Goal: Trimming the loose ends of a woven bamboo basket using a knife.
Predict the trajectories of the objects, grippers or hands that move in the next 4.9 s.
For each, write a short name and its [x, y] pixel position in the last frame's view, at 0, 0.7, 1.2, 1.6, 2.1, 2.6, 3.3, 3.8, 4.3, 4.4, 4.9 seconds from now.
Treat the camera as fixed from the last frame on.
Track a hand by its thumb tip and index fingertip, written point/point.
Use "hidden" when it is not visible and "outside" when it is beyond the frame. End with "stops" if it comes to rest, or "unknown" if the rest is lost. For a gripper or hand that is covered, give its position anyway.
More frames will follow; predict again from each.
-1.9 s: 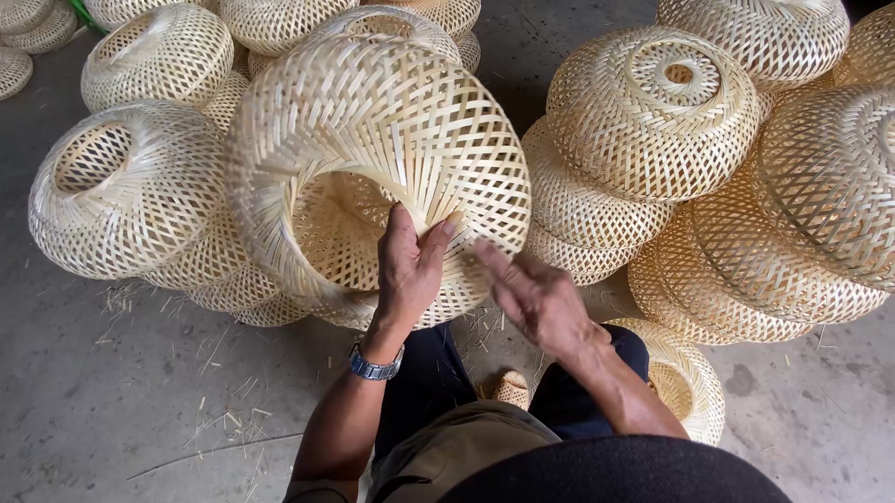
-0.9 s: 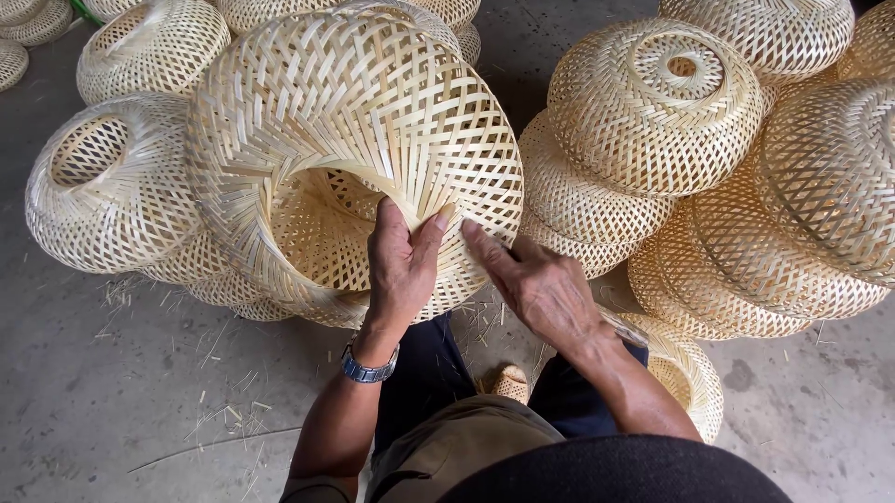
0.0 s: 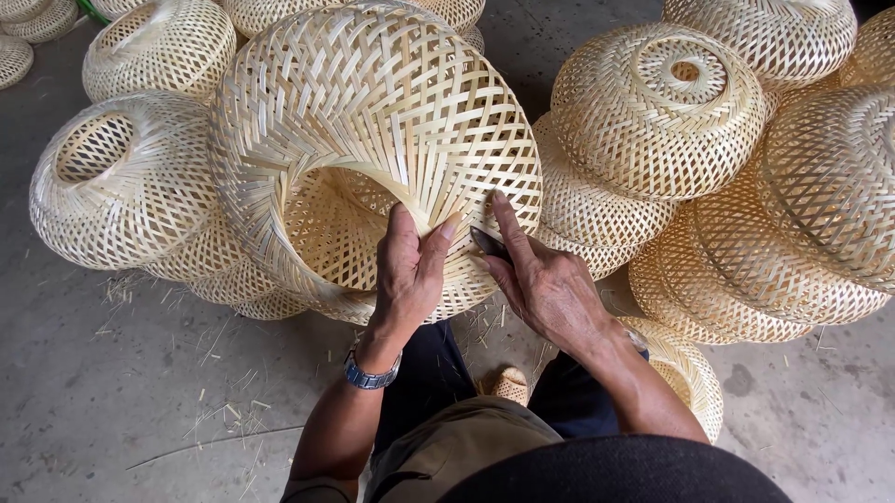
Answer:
woven bamboo basket: [375, 163] [388, 179] [376, 170] [353, 162] [385, 185] [377, 179] [381, 163] [368, 141] [418, 199] [418, 204] [361, 157]
knife with wooden handle: [492, 246] [619, 326] [505, 246] [493, 245] [627, 318] [602, 287] [569, 247] [535, 236] [538, 250] [538, 249] [512, 257]
left hand: [449, 224]/[438, 207] [447, 225]/[442, 201] [445, 221]/[436, 200] [449, 227]/[437, 204] [446, 229]/[441, 206] [452, 232]/[444, 204] [444, 236]/[427, 209] [415, 241]/[398, 202] [399, 253]/[394, 220] [403, 254]/[398, 226] [412, 244]/[388, 205]
right hand: [484, 267]/[505, 191] [478, 272]/[473, 223] [502, 267]/[510, 202] [489, 266]/[494, 195] [492, 275]/[472, 229] [491, 266]/[485, 222] [562, 256]/[583, 196] [522, 252]/[547, 183] [496, 268]/[506, 214] [498, 266]/[506, 216] [508, 277]/[521, 205]

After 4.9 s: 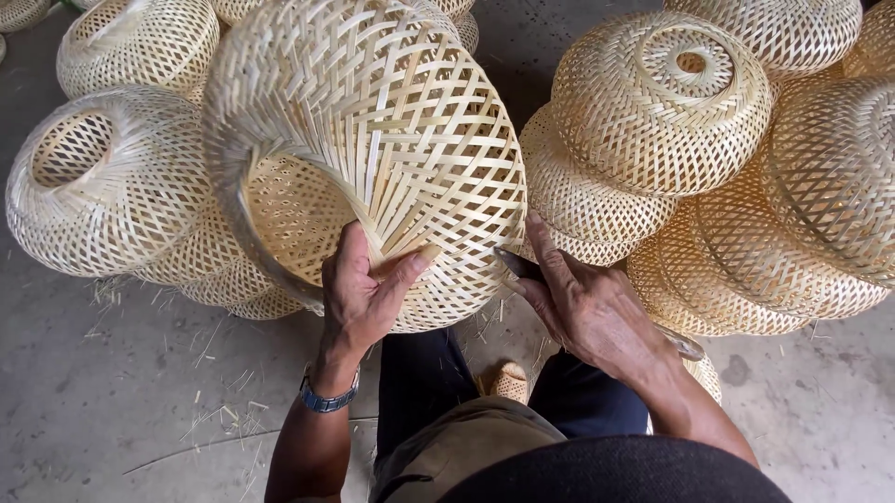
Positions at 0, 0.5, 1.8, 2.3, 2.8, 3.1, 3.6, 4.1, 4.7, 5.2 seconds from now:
woven bamboo basket: [365, 162] [364, 166] [360, 150] [369, 156] [361, 142] [359, 141] [389, 205] [399, 172] [374, 150] [372, 159]
knife with wooden handle: [526, 267] [528, 265] [514, 260] [516, 265] [518, 266] [515, 262] [584, 335] [552, 256] [537, 256] [501, 259]
left hand: [421, 253]/[394, 212] [430, 239]/[405, 205] [458, 239]/[427, 215] [462, 240]/[430, 206] [465, 238]/[430, 214] [464, 238]/[431, 206] [431, 233]/[414, 216] [448, 235]/[417, 223] [447, 232]/[415, 205] [449, 232]/[418, 204]
right hand: [521, 286]/[535, 212] [519, 284]/[525, 220] [509, 283]/[522, 205] [512, 291]/[522, 215] [515, 290]/[530, 210] [508, 287]/[524, 207] [588, 225]/[603, 181] [547, 271]/[561, 199] [533, 274]/[556, 198] [496, 285]/[492, 220]

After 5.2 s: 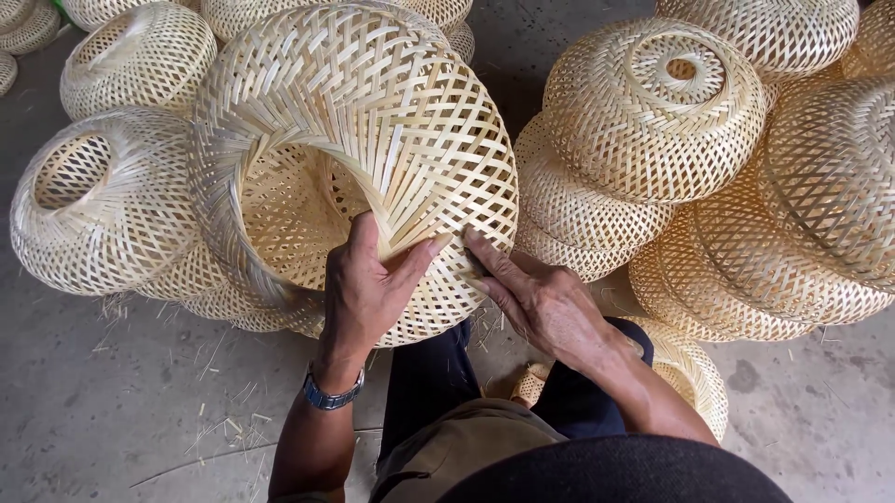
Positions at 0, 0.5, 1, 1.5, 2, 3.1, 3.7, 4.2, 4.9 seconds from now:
woven bamboo basket: [354, 173] [388, 208] [403, 251] [414, 213] [418, 199] [415, 181] [409, 148] [394, 183] [393, 133]
knife with wooden handle: [485, 267] [624, 274] [643, 260] [583, 276] [553, 286] [564, 276] [556, 307] [541, 268] [525, 215]
left hand: [432, 242]/[401, 216] [429, 240]/[425, 195] [441, 283]/[423, 262] [429, 238]/[420, 222] [444, 251]/[428, 224] [421, 227]/[406, 195] [400, 244]/[390, 229] [404, 206]/[389, 190] [418, 161]/[403, 140]
right hand: [481, 293]/[475, 228] [513, 269]/[463, 251] [504, 377]/[452, 300] [552, 268]/[554, 269] [513, 284]/[519, 254] [523, 263]/[535, 230] [512, 278]/[551, 201] [493, 266]/[513, 225] [479, 228]/[503, 185]

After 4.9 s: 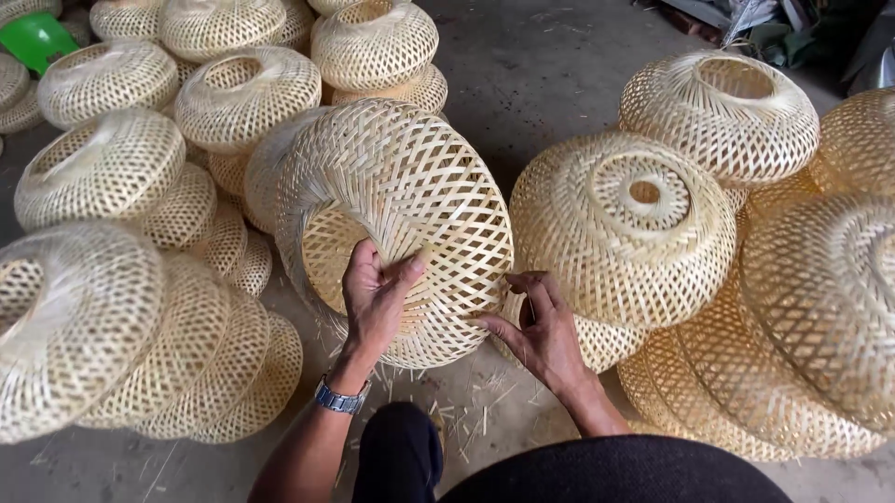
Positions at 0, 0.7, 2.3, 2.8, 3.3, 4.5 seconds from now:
woven bamboo basket: [394, 232] [432, 175] [387, 200] [385, 266] [402, 311] [425, 340]
knife with wooden handle: [529, 313] hidden hidden [542, 444] [517, 412] [628, 424]
left hand: [419, 260]/[404, 237] [424, 203]/[417, 182] [383, 232]/[374, 208] [361, 297]/[356, 278] [375, 335]/[372, 313] [402, 340]/[404, 323]
right hand: [481, 326]/[506, 281] [488, 415]/[479, 412] unknown

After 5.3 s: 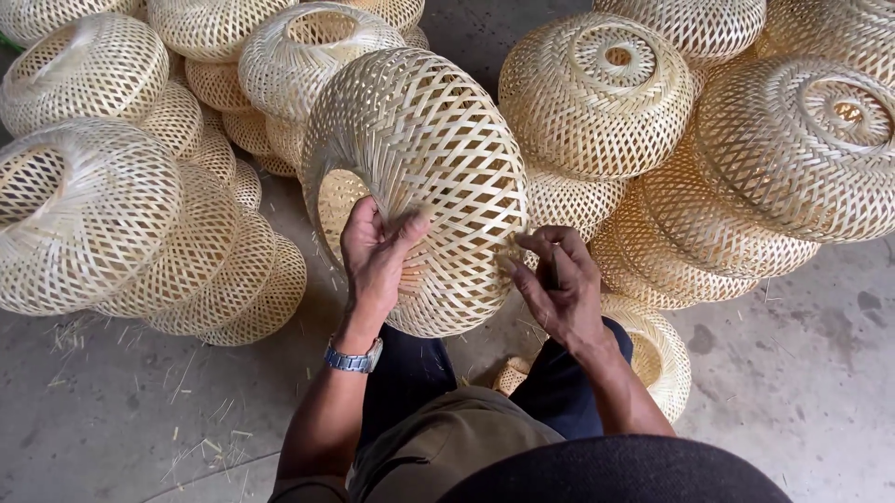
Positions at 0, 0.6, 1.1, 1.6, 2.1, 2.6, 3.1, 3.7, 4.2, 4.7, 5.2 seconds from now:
woven bamboo basket: [415, 191] [418, 128] [398, 154] [406, 157] [417, 120] [392, 178] [400, 167] [395, 194] [406, 175] [399, 170] [394, 181]
knife with wooden handle: [550, 272] [552, 291] [539, 290] [535, 329] [566, 284] [545, 292] [547, 283] [527, 267] [577, 287] [556, 276] [521, 280]
left hand: [420, 219]/[404, 199] [432, 235]/[412, 191] [417, 222]/[395, 189] [418, 176]/[406, 156] [457, 234]/[427, 189] [417, 180]/[419, 151] [432, 197]/[426, 190] [432, 199]/[437, 182] [436, 196]/[441, 179] [437, 176]/[425, 144] [445, 187]/[424, 148]
right hand: [504, 267]/[516, 239] [504, 263]/[556, 196] [505, 251]/[540, 203] [535, 264]/[519, 269] [539, 267]/[569, 205] [519, 270]/[543, 228] [502, 269]/[554, 211] [475, 270]/[490, 232] [545, 256]/[557, 229] [522, 264]/[537, 240] [487, 268]/[494, 236]

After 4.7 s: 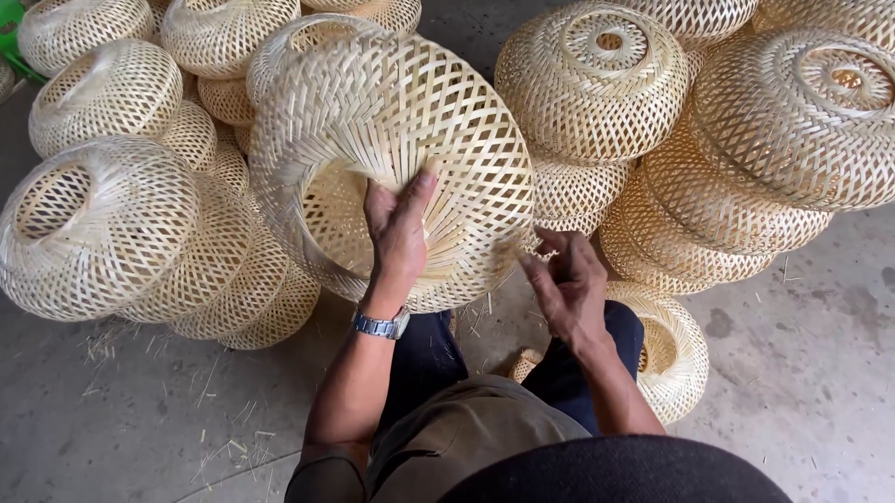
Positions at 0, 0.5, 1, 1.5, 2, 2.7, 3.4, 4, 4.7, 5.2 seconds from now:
woven bamboo basket: [392, 173] [387, 184] [392, 190] [386, 189] [412, 135] [426, 189] [403, 152] [404, 179] [383, 172] [379, 186]
knife with wooden handle: [557, 268] [519, 274] [536, 274] [552, 274] [567, 273] [550, 275] [574, 259] [563, 271] [541, 268] [524, 270]
left hand: [429, 177]/[416, 147] [437, 187]/[414, 150] [443, 192]/[429, 160] [435, 194]/[422, 161] [407, 181]/[402, 157] [398, 174]/[399, 166] [431, 195]/[418, 156] [383, 162]/[384, 155] [371, 164]/[374, 152] [376, 178]/[378, 167]
right hand: [522, 258]/[535, 234] [484, 264]/[490, 233] [506, 271]/[500, 236] [519, 261]/[543, 208] [520, 258]/[558, 209] [506, 268]/[527, 246] [518, 250]/[535, 220] [521, 248]/[541, 220] [508, 237]/[540, 191] [490, 239]/[517, 200]

